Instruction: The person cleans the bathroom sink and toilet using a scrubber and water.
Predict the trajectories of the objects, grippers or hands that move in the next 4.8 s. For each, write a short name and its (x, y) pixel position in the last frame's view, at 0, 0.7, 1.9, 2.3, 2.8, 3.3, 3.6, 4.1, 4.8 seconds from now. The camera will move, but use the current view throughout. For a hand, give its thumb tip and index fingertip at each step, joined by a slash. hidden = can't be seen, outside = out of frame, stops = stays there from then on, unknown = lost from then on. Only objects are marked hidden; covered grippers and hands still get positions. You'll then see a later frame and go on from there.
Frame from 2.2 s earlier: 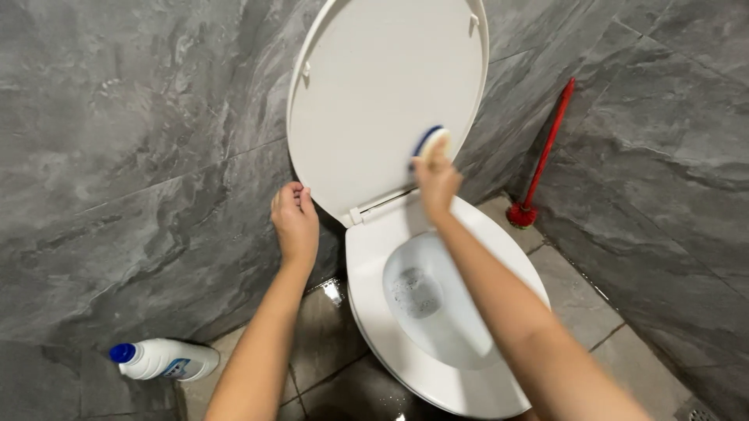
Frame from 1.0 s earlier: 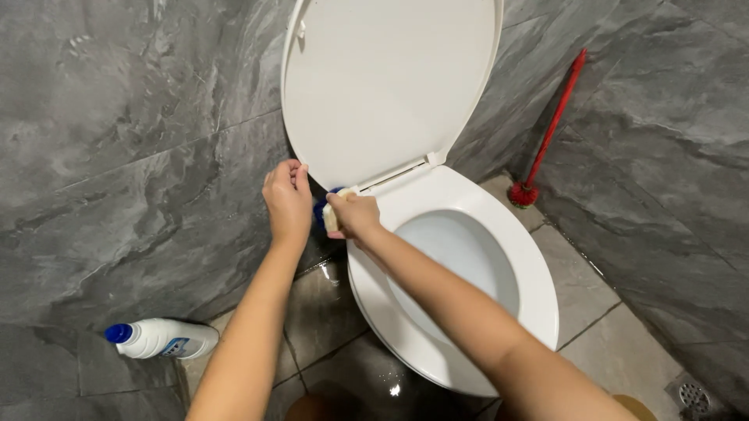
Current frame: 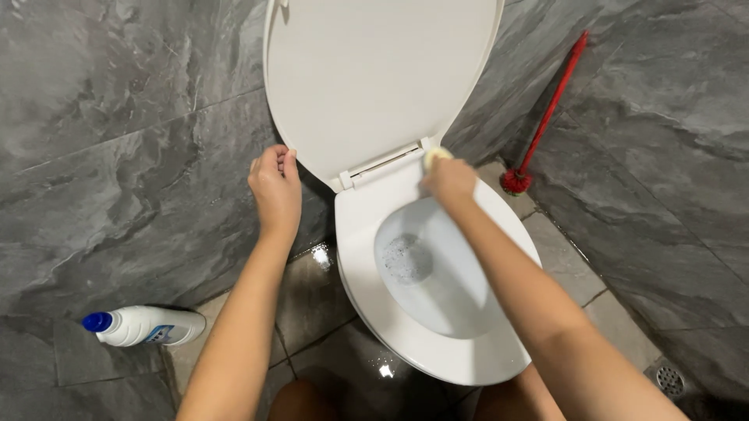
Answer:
cream scrub brush with blue bristles: (437, 160) (407, 159) (372, 207) (417, 182) (377, 202) (349, 296) (316, 243) (399, 314) (429, 275)
left hand: (292, 151)/(287, 153) (289, 152)/(284, 148) (279, 151)/(275, 149) (274, 155)/(272, 153) (273, 176)/(270, 170) (262, 282)/(261, 278) (250, 290)/(250, 286) (273, 289)/(271, 284) (310, 272)/(311, 267)
right hand: (427, 176)/(435, 176) (410, 170)/(407, 161) (372, 223)/(385, 202) (396, 189)/(413, 178) (366, 217)/(379, 195) (351, 304)/(340, 280) (308, 256)/(316, 243) (404, 319)/(379, 302) (440, 278)/(436, 274)

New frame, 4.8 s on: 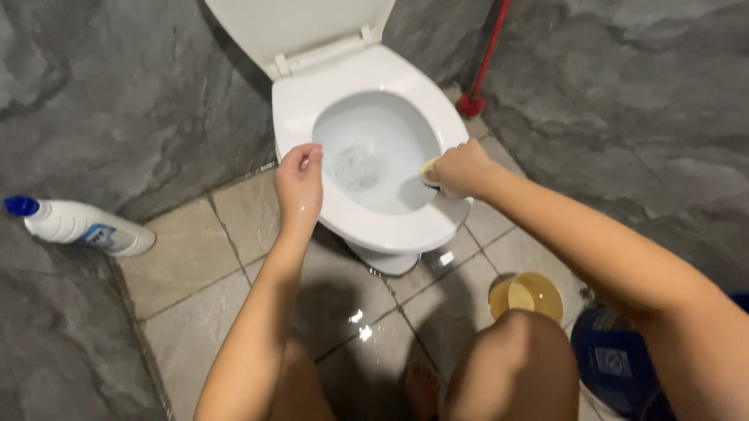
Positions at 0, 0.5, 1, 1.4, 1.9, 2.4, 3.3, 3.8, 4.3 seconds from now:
cream scrub brush with blue bristles: (431, 173) (401, 85) (328, 107) (345, 80) (322, 110) (496, 177) (740, 413) outside outside
yellow plastic water dipper: (528, 301) (528, 301) (528, 301) (528, 301) (528, 301) (528, 301) (545, 318) (539, 316) (657, 321)
left hand: (316, 151)/(317, 149) (289, 140)/(290, 138) (278, 135)/(280, 135) (272, 135)/(275, 135) (278, 133)/(280, 131) (413, 145)/(415, 141) (524, 318)/(514, 302) (514, 301)/(508, 310) (556, 257)/(552, 259)
right hand: (440, 180)/(437, 179) (405, 118)/(402, 110) (352, 126)/(343, 117) (344, 111)/(348, 88) (320, 128)/(331, 116) (458, 192)/(460, 166) (558, 358)/(567, 362) (536, 340)/(527, 350) (644, 366)/(632, 376)

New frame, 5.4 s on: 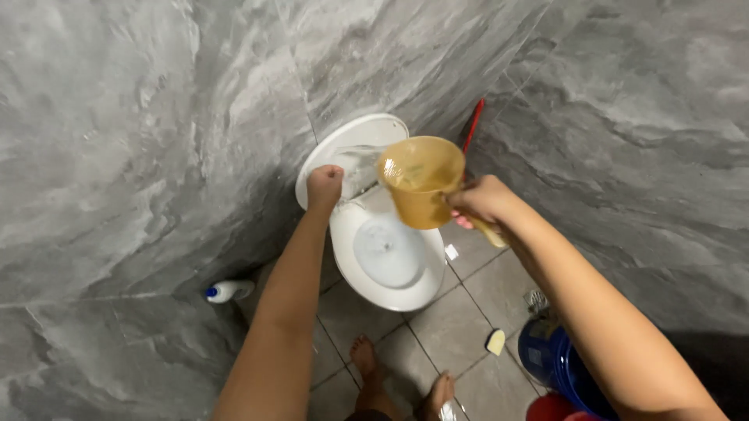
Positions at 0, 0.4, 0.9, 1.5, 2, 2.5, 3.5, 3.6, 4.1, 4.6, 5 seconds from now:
yellow plastic water dipper: (421, 180) (428, 173) (402, 155) (350, 151) (371, 195) (393, 196) (547, 279) (572, 288) (641, 332) (640, 336) (591, 323)
left hand: (338, 171)/(342, 171) (332, 163)/(336, 156) (320, 167)/(322, 156) (282, 194)/(287, 180) (287, 201)/(291, 187) (295, 210)/(300, 196) (471, 272)/(475, 266) (487, 280)/(492, 275) (574, 315)/(576, 304) (600, 329)/(605, 306) (589, 323)/(597, 301)
right hand: (445, 199)/(453, 206) (435, 176)/(446, 182) (414, 156)/(420, 163) (366, 151)/(367, 140) (386, 194)/(401, 198) (388, 210)/(389, 210) (546, 318)/(540, 336) (565, 327)/(558, 347) (627, 365)/(625, 381) (629, 357)/(630, 357) (577, 331)/(579, 329)

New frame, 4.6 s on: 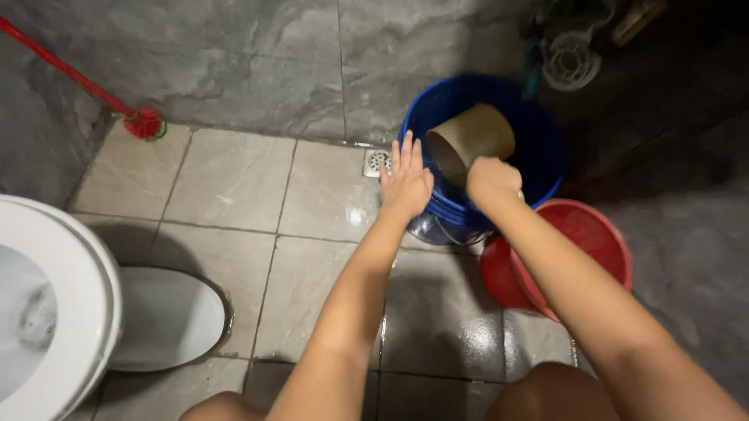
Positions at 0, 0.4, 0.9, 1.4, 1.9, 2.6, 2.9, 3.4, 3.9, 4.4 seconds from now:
yellow plastic water dipper: (470, 143) (440, 167) (457, 140) outside hidden hidden hidden hidden outside hidden
left hand: (430, 172)/(416, 140) (416, 176)/(404, 142) (407, 171)/(386, 137) (91, 230)/(58, 190) outside outside outside outside outside outside
right hand: (480, 177)/(483, 175) (437, 187)/(438, 184) (459, 188)/(478, 202) (58, 293)/(195, 329) unknown

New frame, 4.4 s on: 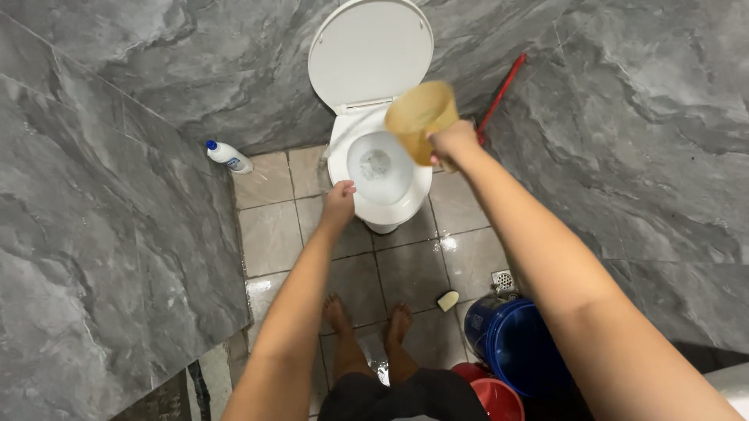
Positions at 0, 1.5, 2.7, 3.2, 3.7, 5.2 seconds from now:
yellow plastic water dipper: (423, 120) (492, 199) (535, 249) (575, 340) (566, 336) (559, 324)
left hand: (348, 190)/(351, 182) (382, 171)/(386, 167) (506, 251)/(503, 235) (537, 314)/(536, 308) (542, 318)/(547, 311) (472, 277)/(473, 276)
right hand: (428, 139)/(435, 151) (476, 216)/(477, 220) (530, 301)/(522, 305) (563, 361)/(551, 369) (557, 345)/(556, 348) (554, 338)/(554, 341)

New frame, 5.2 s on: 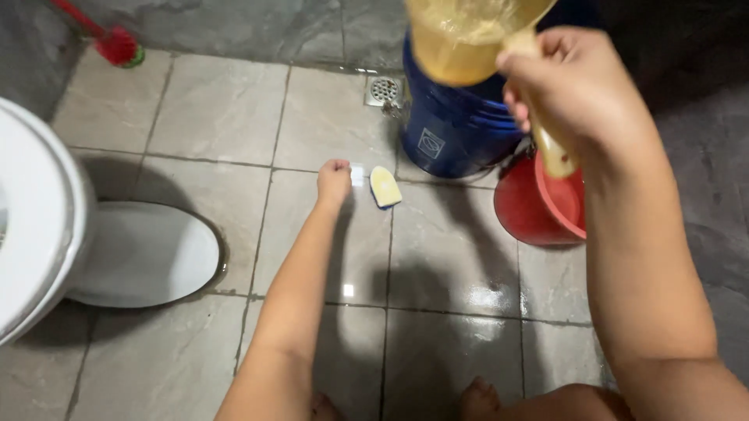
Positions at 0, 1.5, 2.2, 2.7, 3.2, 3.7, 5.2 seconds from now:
cream scrub brush with blue bristles: (385, 187) (411, 188) (297, 232) (73, 339) (74, 363) (237, 228) (201, 248)
yellow plastic water dipper: (474, 29) (469, 187) (358, 194) (152, 277) (196, 262) (313, 191) (298, 173)
left hand: (345, 165)/(345, 162) (410, 193)/(403, 174) (309, 194)/(303, 188) (160, 299)/(122, 275) (147, 329)/(118, 314) (305, 215)/(292, 209) (238, 256)/(220, 252)
right hand: (499, 65)/(504, 72) (474, 219)/(489, 221) (383, 241)/(406, 230) (205, 283)/(229, 279) (238, 262)/(259, 265) (345, 209)/(362, 216) (333, 198)/(348, 205)

